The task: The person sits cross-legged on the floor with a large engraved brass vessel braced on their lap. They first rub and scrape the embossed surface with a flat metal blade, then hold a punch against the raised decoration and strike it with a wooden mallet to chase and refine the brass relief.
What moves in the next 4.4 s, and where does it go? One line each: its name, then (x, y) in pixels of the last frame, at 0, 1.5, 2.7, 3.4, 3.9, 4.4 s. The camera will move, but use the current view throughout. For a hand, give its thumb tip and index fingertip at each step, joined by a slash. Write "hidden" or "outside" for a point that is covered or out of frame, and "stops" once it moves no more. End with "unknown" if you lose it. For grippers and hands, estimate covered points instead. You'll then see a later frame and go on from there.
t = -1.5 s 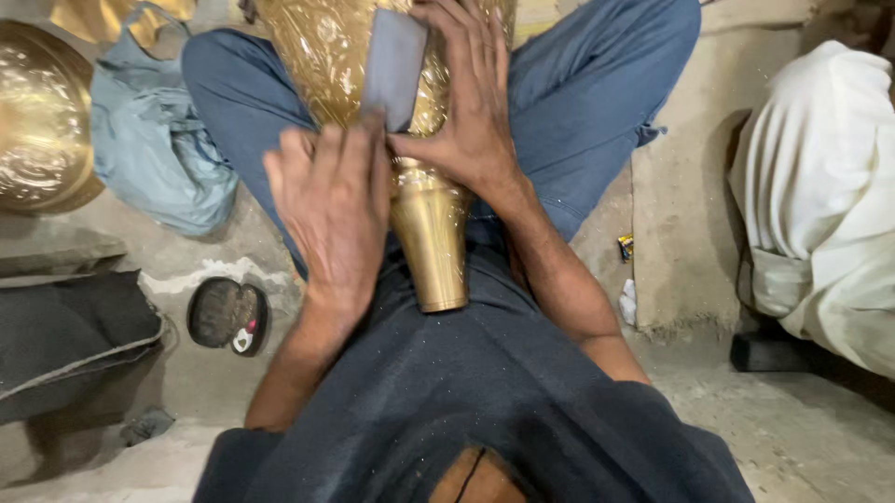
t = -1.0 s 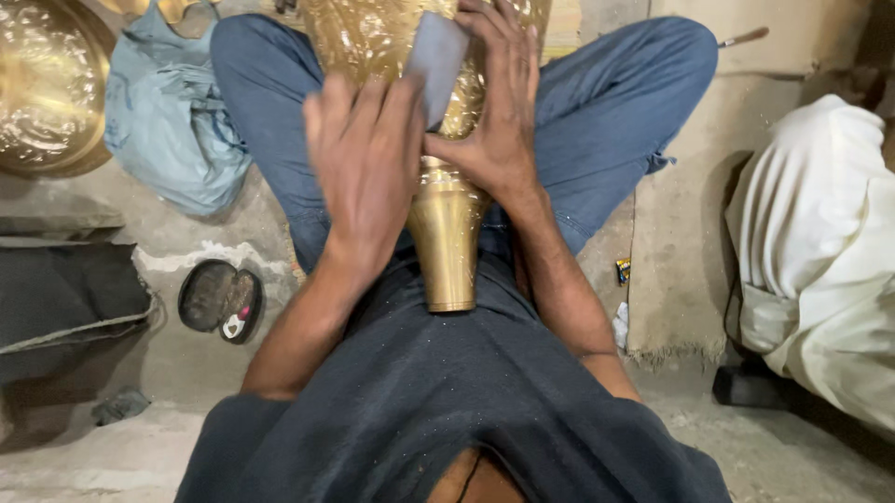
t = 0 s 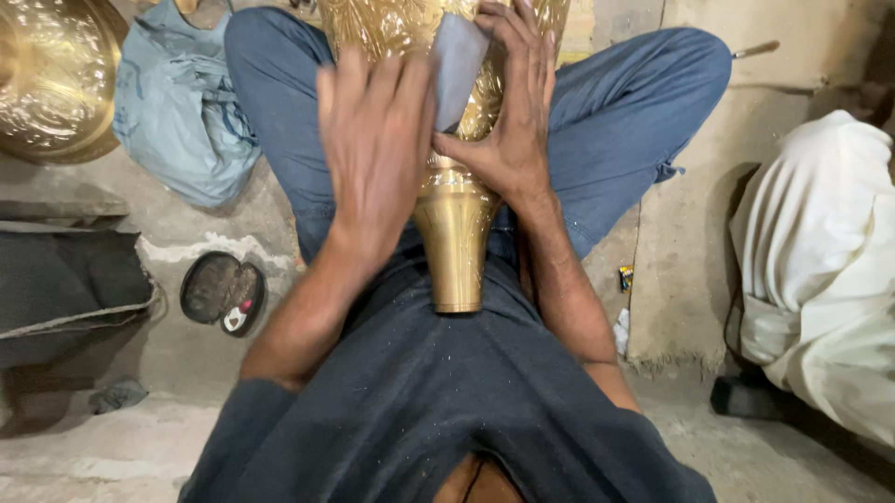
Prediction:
left hand: (422, 90)/(419, 61) (449, 104)/(444, 77) (415, 126)/(409, 102) (399, 134)/(409, 94) (404, 124)/(420, 77) (404, 114)/(414, 79)
right hand: (427, 128)/(485, 21) (432, 107)/(495, 19) (423, 116)/(503, 4) (430, 117)/(492, 17) (424, 123)/(487, 18) (425, 121)/(484, 12)

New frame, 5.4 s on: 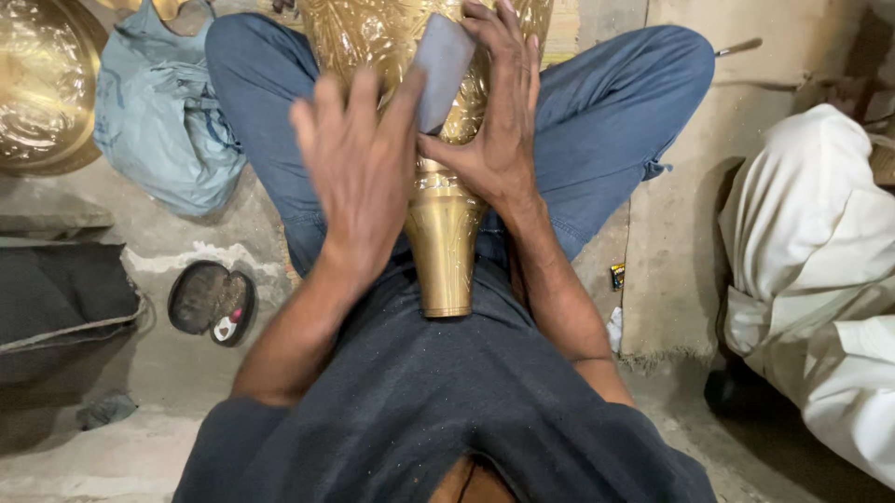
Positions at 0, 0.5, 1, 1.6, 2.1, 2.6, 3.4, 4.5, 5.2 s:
left hand: (403, 105)/(408, 64) (401, 83)/(405, 51) (395, 100)/(398, 66) (402, 138)/(401, 101) (402, 117)/(406, 76) (408, 97)/(412, 57) (407, 90)/(411, 51) (399, 117)/(402, 77) (405, 76)/(407, 32)

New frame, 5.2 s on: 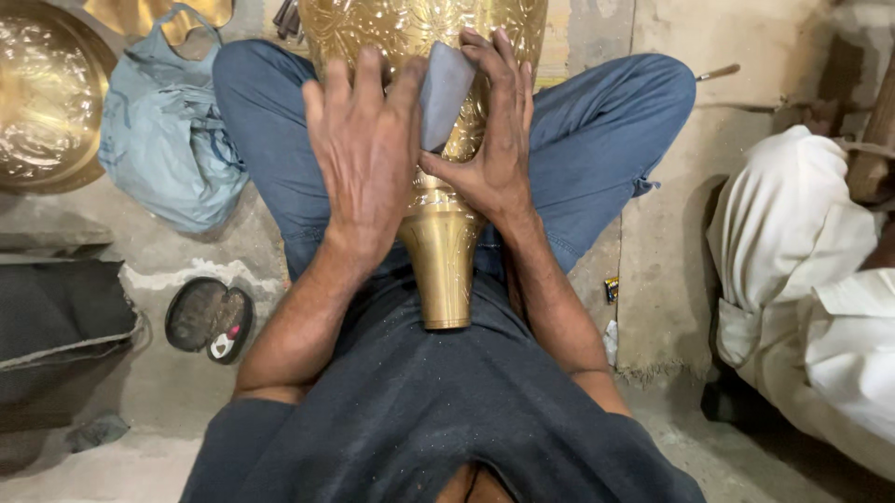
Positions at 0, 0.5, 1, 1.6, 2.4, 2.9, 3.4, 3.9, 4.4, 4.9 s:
thin metal engraving chisel: hidden hidden hidden hidden (358, 136) hidden hidden hidden (379, 146) hidden
left hand: (403, 99)/(404, 59) (398, 93)/(401, 58) (402, 150)/(405, 112) (404, 147)/(400, 113) (384, 146)/(386, 106) (395, 120)/(405, 80) (404, 122)/(407, 84) (396, 139)/(404, 96) (403, 139)/(401, 102) (410, 104)/(414, 61)

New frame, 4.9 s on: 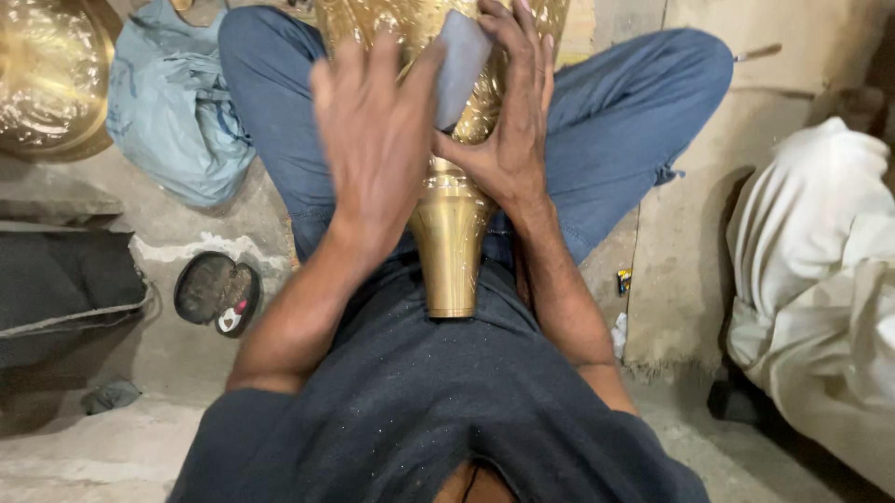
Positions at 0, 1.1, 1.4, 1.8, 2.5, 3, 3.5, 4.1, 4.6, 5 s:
thin metal engraving chisel: hidden hidden hidden hidden hidden hidden (451, 135) (458, 144) (461, 141) (423, 107)
left hand: (421, 78)/(426, 30) (420, 95)/(423, 55) (416, 101)/(423, 58) (411, 109)/(420, 61) (438, 51)/(442, 1) (441, 32)/(440, 5) (438, 149)/(448, 121) (444, 160)/(447, 138) (449, 159)/(447, 136) (432, 118)/(432, 93)
right hand: (418, 125)/(487, 27) (422, 123)/(488, 23) (421, 125)/(489, 22) (425, 121)/(488, 17) (430, 120)/(490, 17) (423, 125)/(490, 12) (477, 155)/(488, 105) (477, 147)/(467, 128) (480, 144)/(467, 124) (475, 137)/(521, 70)

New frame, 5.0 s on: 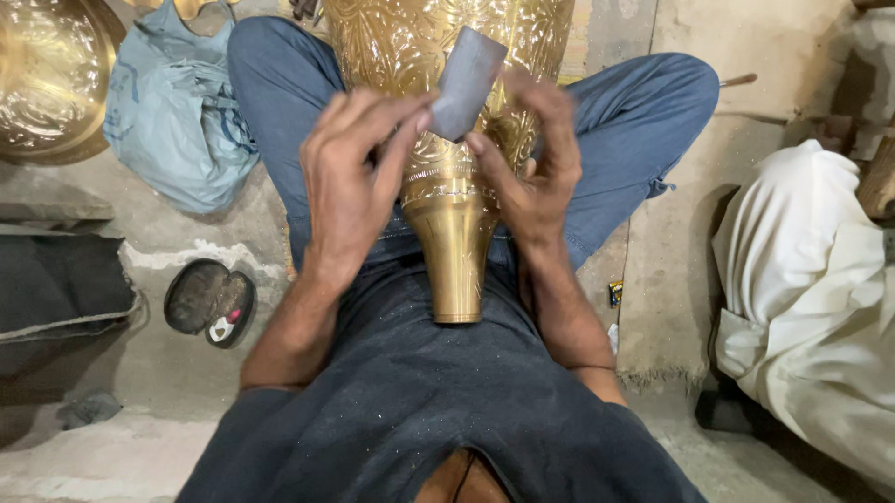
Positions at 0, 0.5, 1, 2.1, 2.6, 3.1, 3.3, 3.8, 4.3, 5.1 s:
flat grey sharpening stone: (466, 82) (455, 80) (445, 78) stops
left hand: (425, 120)/(426, 97) (403, 105)/(415, 67) (401, 111)/(418, 69) (397, 124)/(416, 83) (401, 120)/(417, 86) (398, 113)/(421, 78) (401, 96)/(418, 61) (403, 102)/(411, 70) (402, 117)/(409, 80) (412, 114)/(415, 84)
right hand: (465, 140)/(509, 79) (418, 130)/(477, 19) (411, 127)/(459, 19) (414, 137)/(462, 28) stops

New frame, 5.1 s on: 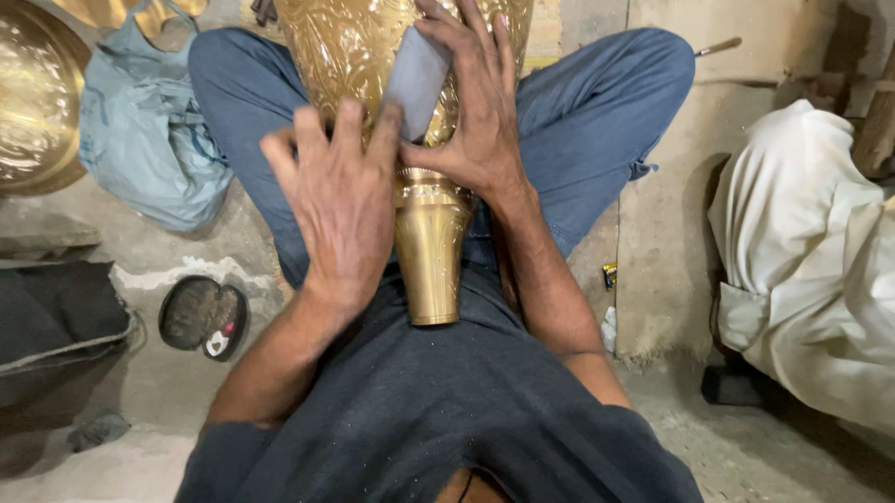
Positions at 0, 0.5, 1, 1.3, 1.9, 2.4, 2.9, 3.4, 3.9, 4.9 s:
left hand: (385, 119)/(384, 88) (389, 104)/(393, 68) (373, 118)/(385, 82) (381, 110)/(387, 74) (383, 111)/(389, 66) (372, 115)/(379, 80) (379, 123)/(385, 81) (385, 102)/(388, 66) (375, 109)/(383, 77) (377, 129)/(385, 99)

